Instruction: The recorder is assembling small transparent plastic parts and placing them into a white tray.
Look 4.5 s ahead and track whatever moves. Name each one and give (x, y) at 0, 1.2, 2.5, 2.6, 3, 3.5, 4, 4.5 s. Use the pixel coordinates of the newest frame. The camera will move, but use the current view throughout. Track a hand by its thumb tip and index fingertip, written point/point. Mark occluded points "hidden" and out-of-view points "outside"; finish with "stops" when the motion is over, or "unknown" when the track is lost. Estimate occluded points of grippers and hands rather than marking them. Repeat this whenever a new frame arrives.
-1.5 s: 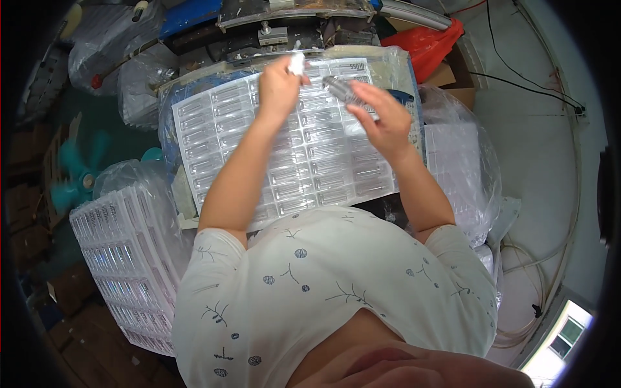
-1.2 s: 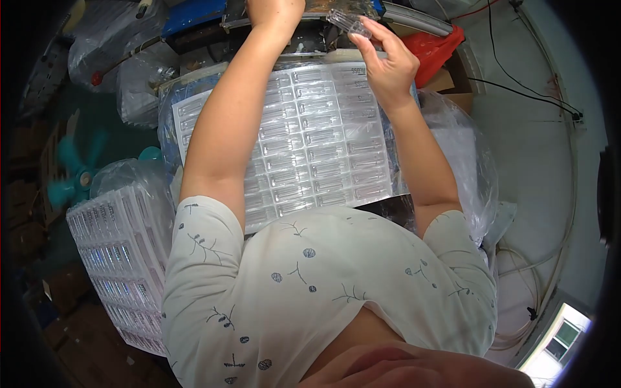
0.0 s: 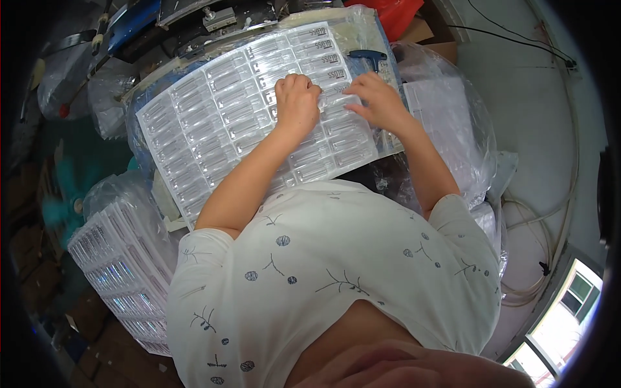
white wiping cloth: hidden (275, 82) outside outside (207, 74) (264, 91) (314, 111) (269, 90)
clear plastic tube: hidden hidden hidden hidden (212, 50) (333, 93) stops
clear plastic tube: (337, 95) (271, 80) outside outside outside hidden hidden hidden
clear plastic tube: (342, 115) (342, 115) (342, 115) (342, 115) (342, 115) (342, 115) (340, 112) (290, 86)
left hand: (308, 101)/(319, 92) (285, 76)/(275, 49) outside outside (210, 72)/(196, 58) (316, 113)/(326, 104) (302, 111)/(314, 98) (280, 80)/(277, 58)
right hand: (354, 98)/(352, 85) (295, 106)/(307, 57) (284, 16)/outside outside outside (362, 38)/(367, 28) (353, 129)/(350, 119) (303, 107)/(303, 69)

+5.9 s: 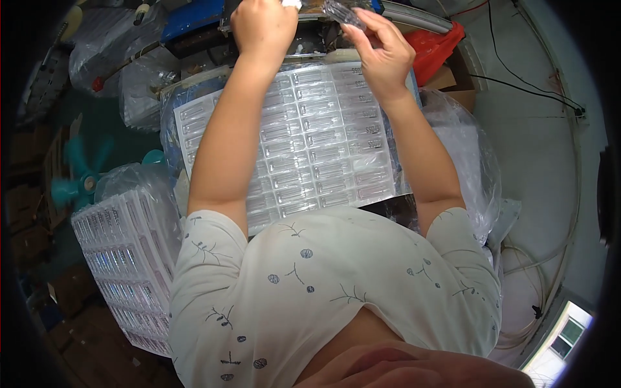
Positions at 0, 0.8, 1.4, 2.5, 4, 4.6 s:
white wiping cloth: (291, 4) (354, 163) (346, 148) (324, 136) (351, 183) (345, 169)
clear plastic tube: (344, 15) hidden hidden hidden (373, 174) (373, 172)
clear plastic tube: (372, 173) (372, 173) (371, 168) (337, 130) hidden hidden
left hand: outside (343, 158)/(355, 149) (338, 147)/(348, 138) (338, 129)/(334, 100) (339, 174)/(352, 164) (336, 168)/(350, 158)
right hand: (344, 26)/(351, 11) (381, 52)/(394, 35) (381, 182)/(379, 170) (343, 152)/(359, 119) (360, 53)/(377, 25) (379, 198)/(381, 190)

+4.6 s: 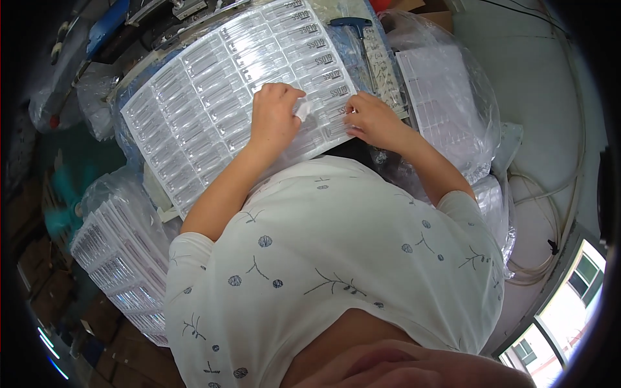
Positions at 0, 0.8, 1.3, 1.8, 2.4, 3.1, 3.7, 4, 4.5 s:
white wiping cloth: (301, 110) (246, 99) (269, 102) outside (202, 89) (259, 102) (304, 116) (268, 107) (205, 64)
clear plastic tube: hidden hidden hidden hidden (194, 65) (348, 131) (338, 126) stops
clear plastic tube: (340, 129) (259, 91) (256, 92) (266, 15) outside hidden hidden hidden hidden
clear plastic tube: (244, 25) (244, 25) (244, 25) (244, 25) (244, 25) (244, 25) (244, 25) (248, 23) (226, 57)
left hand: (291, 111)/(303, 97) (254, 87)/(250, 64) (274, 91)/(258, 65) outside (198, 97)/(191, 73) (333, 135)/(333, 130) (294, 123)/(304, 110) (261, 109)/(266, 93) (215, 57)/(204, 31)
right hand: (352, 133)/(352, 124) (286, 113)/(281, 70) (284, 119)/(280, 75) (286, 27)/(289, 6) outside (334, 1)/outside (290, 40)/(289, 31) (260, 21)/(254, 11) (243, 80)/(237, 40)

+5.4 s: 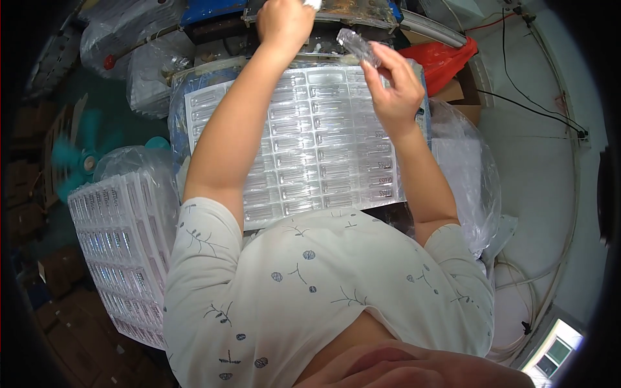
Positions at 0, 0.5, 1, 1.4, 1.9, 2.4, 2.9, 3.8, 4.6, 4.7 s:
white wiping cloth: (312, 4) (255, 73) (306, 82) (297, 83) (318, 91) (311, 95) (313, 4) (312, 96) (305, 98) (305, 99)
clear plastic tube: hidden (264, 47) (324, 76) stops
clear plastic tube: (357, 47) outside hidden hidden hidden hidden hidden (327, 88) hidden hidden
clear plastic tube: (329, 91) (329, 91) (329, 91) (326, 90) (335, 79) (324, 84) (347, 37) hidden hidden hidden
clear plastic tube: (331, 106) (331, 106) (331, 106) (331, 106) (331, 106) (331, 106) (331, 106) (331, 106) (314, 91) (314, 90)
left hand: outside (253, 74)/(246, 52) (296, 83)/(309, 72) (287, 88)/(299, 73) (319, 89)/(318, 56) (325, 86)/(317, 44) (312, 0)/outside (303, 91)/(314, 83) (313, 96)/(301, 59) (313, 96)/(301, 59)
right hand: (360, 64)/(372, 47) outside (377, 77)/(383, 69) (337, 94)/(336, 84) (338, 95)/(348, 82) (330, 113)/(357, 74) (351, 52)/(362, 39) (362, 41)/(369, 33) (319, 118)/(332, 79) (319, 118)/(333, 78)

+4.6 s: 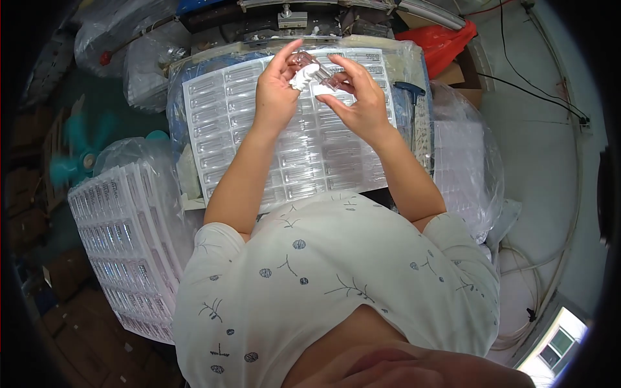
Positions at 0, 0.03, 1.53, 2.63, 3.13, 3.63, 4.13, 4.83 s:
white wiping cloth: (307, 79) (306, 79) (318, 70) (264, 74) (314, 93) (300, 90) (303, 92) (319, 97)
clear plastic tube: hidden hidden hidden (276, 54) (330, 87) hidden hidden hidden
clear plastic tube: (315, 71) (315, 70) (322, 76) outside hidden hidden hidden hidden
clear plastic tube: (334, 103) (334, 103) (334, 103) (334, 103) (334, 103) (334, 85) (321, 86) (320, 91)
left hand: (314, 77)/(301, 41) (314, 76)/(301, 40) (322, 68)/(318, 50) (262, 79)/(260, 55) (305, 91)/(317, 85) (299, 96)/(305, 72) (315, 93)/(309, 60) (325, 96)/(314, 60)
right hand: (321, 98)/(333, 58) (321, 97)/(334, 57) (321, 107)/(349, 68) outside (360, 71)/(362, 63) (338, 102)/(342, 87) (325, 115)/(338, 75) (323, 119)/(347, 76)

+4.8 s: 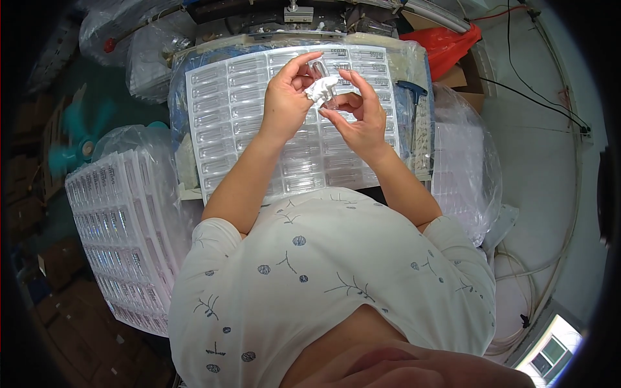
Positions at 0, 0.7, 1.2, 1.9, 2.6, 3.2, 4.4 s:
white wiping cloth: (321, 90) (327, 96) (319, 74) (280, 40) hidden hidden (278, 95)
clear plastic tube: hidden hidden outside (289, 14) (337, 99) hidden hidden
clear plastic tube: (323, 84) (332, 84) (330, 95) outside outside outside outside
clear plastic tube: (338, 115) (338, 115) (338, 115) (338, 115) (338, 115) (359, 110) (276, 107)
left hand: (328, 89)/(319, 53) (339, 89)/(328, 51) (330, 69)/(332, 60) (277, 42)/(268, 17) (315, 100)/(326, 95) (327, 103)/(327, 102) (274, 99)/(269, 80)
right hand: (325, 112)/(350, 70) (328, 118)/(358, 78) (329, 117)/(339, 97) outside (380, 67)/(386, 53) (362, 110)/(358, 98) (291, 109)/(287, 97)

